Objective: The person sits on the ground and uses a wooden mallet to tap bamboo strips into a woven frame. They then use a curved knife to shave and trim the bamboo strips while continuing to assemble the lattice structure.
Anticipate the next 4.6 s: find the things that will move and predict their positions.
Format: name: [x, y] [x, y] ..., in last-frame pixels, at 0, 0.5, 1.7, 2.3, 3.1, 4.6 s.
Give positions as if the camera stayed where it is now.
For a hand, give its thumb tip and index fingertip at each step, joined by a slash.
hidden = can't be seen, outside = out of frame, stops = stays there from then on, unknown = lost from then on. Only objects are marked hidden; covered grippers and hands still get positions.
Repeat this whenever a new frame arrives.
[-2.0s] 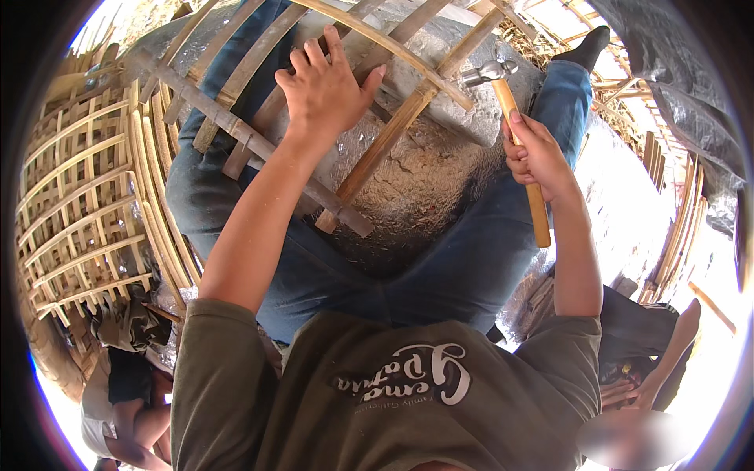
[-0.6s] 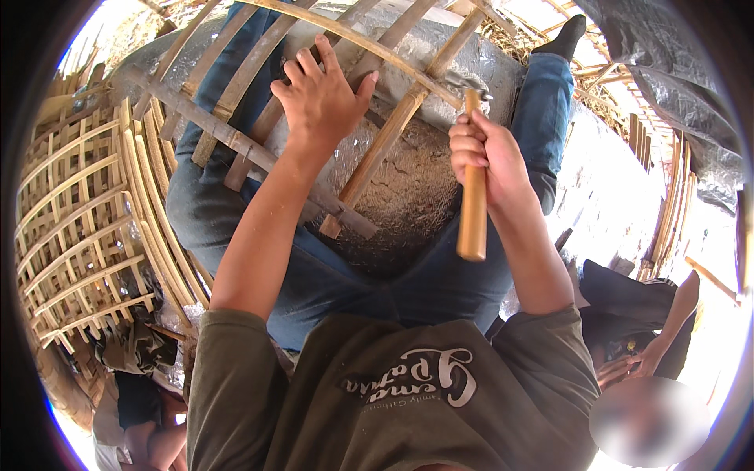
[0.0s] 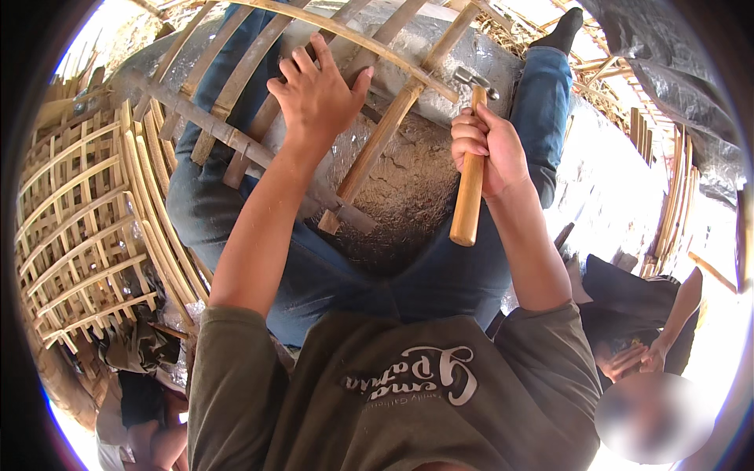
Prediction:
claw hammer with wooden handle: [474, 153] [465, 151] [490, 128] [495, 127] [493, 128] [528, 126]
bamboo lattice frame: [322, 59] [323, 57] [326, 56] [322, 58] [317, 58] [335, 43]
right hand: [475, 104]/[474, 116] [469, 100]/[465, 112] [472, 103]/[476, 119] [482, 100]/[483, 117] [478, 99]/[485, 114] [560, 106]/[534, 112]

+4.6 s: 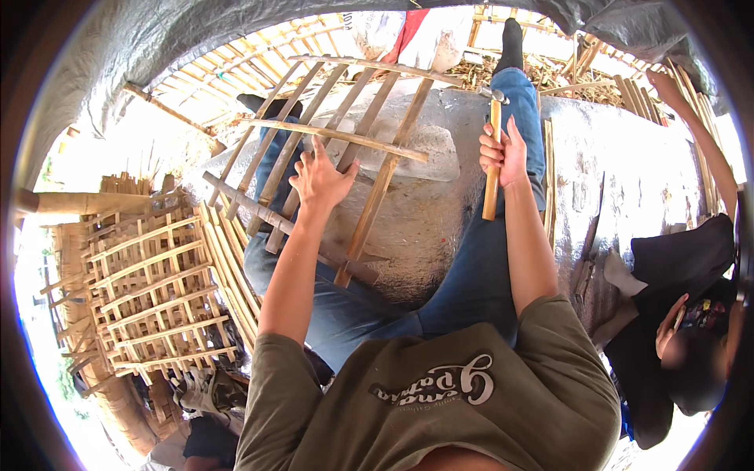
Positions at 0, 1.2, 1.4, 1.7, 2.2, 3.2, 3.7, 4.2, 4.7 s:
claw hammer with wooden handle: [494, 147] [509, 152] [507, 151] [517, 149] [510, 149] [496, 144] [483, 155] [421, 124] [425, 121]
bamboo lattice frame: [332, 144] [324, 227] [322, 230] [327, 235] [326, 236] [335, 232] [338, 229] [337, 229] [346, 233]
left hand: [356, 165]/[312, 137] [327, 292]/[302, 241] [323, 297]/[300, 246] [324, 305]/[307, 253] [327, 309]/[309, 257] [365, 151]/[348, 160] [364, 151]/[351, 157] [360, 148]/[356, 154] [361, 151]/[361, 150]
right hand: [511, 116]/[493, 134] [542, 126]/[508, 131] [541, 125]/[505, 130] [553, 124]/[518, 125] [543, 122]/[508, 126] [525, 113]/[492, 127] [482, 126]/[472, 142] [409, 127]/[423, 123] [414, 127]/[429, 120]

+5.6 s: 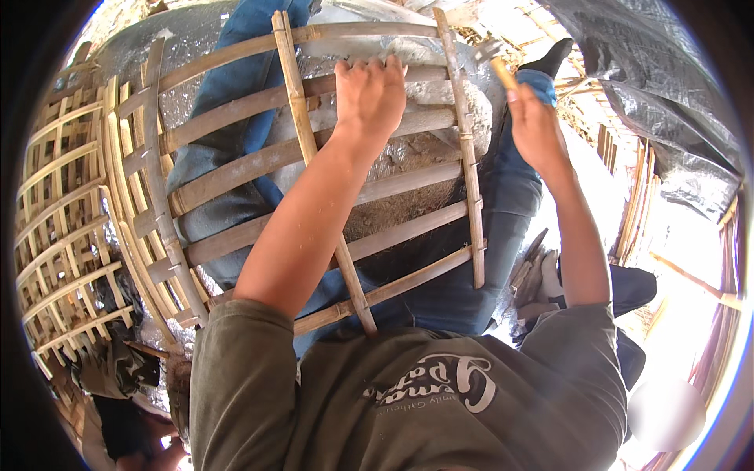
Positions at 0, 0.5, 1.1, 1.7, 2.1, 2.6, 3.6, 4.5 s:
claw hammer with wooden handle: [522, 108] [520, 100] [520, 110] [517, 100] [525, 95] [520, 111] [521, 112] [533, 141]
right hand: [511, 92]/[516, 99] [506, 85]/[511, 93] [504, 92]/[503, 97] [502, 75]/[505, 87] [507, 70]/[508, 89] [504, 82]/[506, 100] [498, 89]/[499, 105] [541, 113]/[526, 126]

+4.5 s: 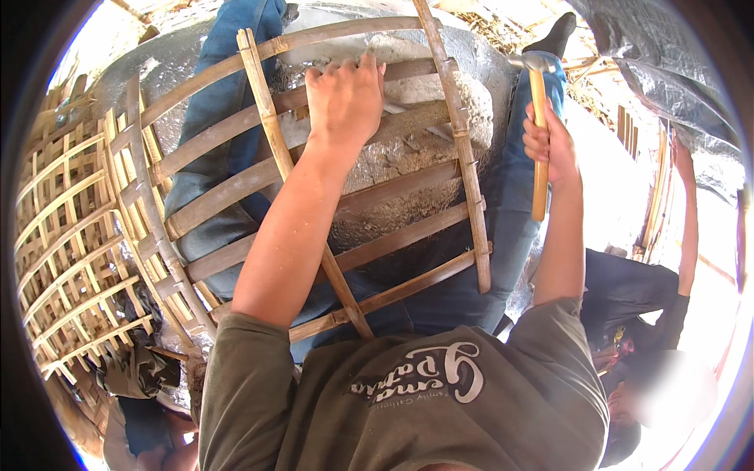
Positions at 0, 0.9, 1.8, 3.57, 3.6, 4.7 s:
claw hammer with wooden handle: [541, 132] [543, 150] [541, 147] [537, 135] [536, 133] [564, 168]
left hand: [378, 68]/[364, 72] [368, 49]/[339, 64] [390, 29]/[347, 46] [360, 47]/[337, 49] [365, 42]/[342, 38] [406, 43]/[373, 37]
right hand: [547, 100]/[532, 115] [566, 131]/[549, 134] [565, 126]/[546, 131] [543, 102]/[531, 116] [542, 98]/[531, 113] [561, 135]/[549, 156]

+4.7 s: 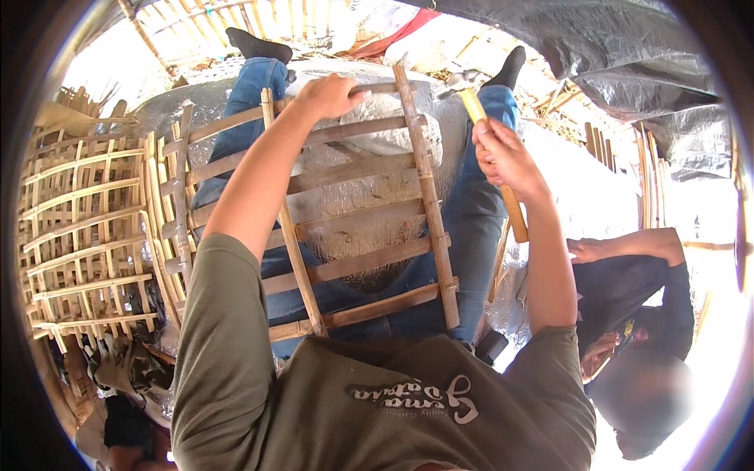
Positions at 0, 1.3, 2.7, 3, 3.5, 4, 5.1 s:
claw hammer with wooden handle: [492, 151] [431, 123] [461, 123] [464, 124] [470, 123] [459, 119] [444, 125]
bamboo lattice frame: [300, 212] [301, 222] [294, 219] [294, 218] [296, 217] [292, 223] [300, 228]
right hand: [479, 124]/[477, 146] [415, 122]/[426, 121] [447, 115]/[456, 122] [452, 117]/[461, 124] [459, 116]/[467, 125] [447, 115]/[457, 122] [436, 127]/[444, 125]

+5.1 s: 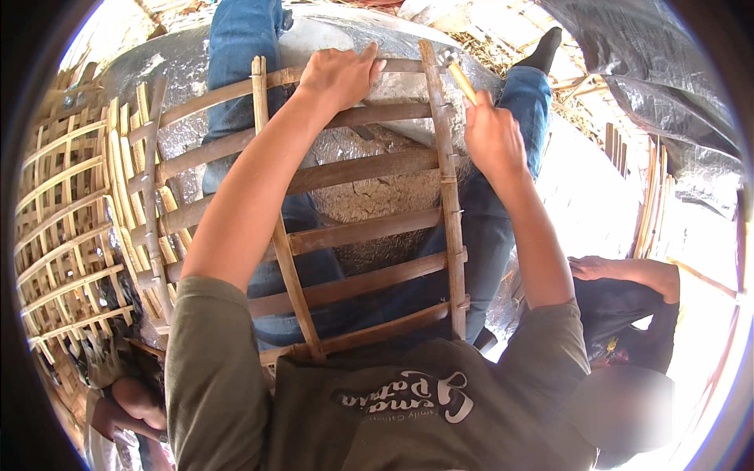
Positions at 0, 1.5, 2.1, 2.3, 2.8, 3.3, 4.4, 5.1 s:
claw hammer with wooden handle: [481, 111] [498, 124] [486, 129] [499, 121] [493, 128] [481, 131] [472, 136] [482, 120]
bamboo lattice frame: [289, 212] [287, 213] [285, 212] [286, 212] [284, 213] [278, 210] [273, 208] [270, 210]
left hand: [378, 62]/[372, 42] [380, 65]/[372, 48] [378, 62]/[371, 46] [379, 63]/[372, 47] [381, 61]/[374, 48] [376, 66]/[368, 50] [375, 64]/[363, 48] [370, 66]/[360, 50]
right hand: [472, 111]/[481, 110] [493, 98]/[489, 108] [480, 93]/[480, 106] [494, 95]/[490, 108] [483, 100]/[483, 107] [472, 99]/[471, 108] [466, 103]/[463, 116] [481, 94]/[473, 106]

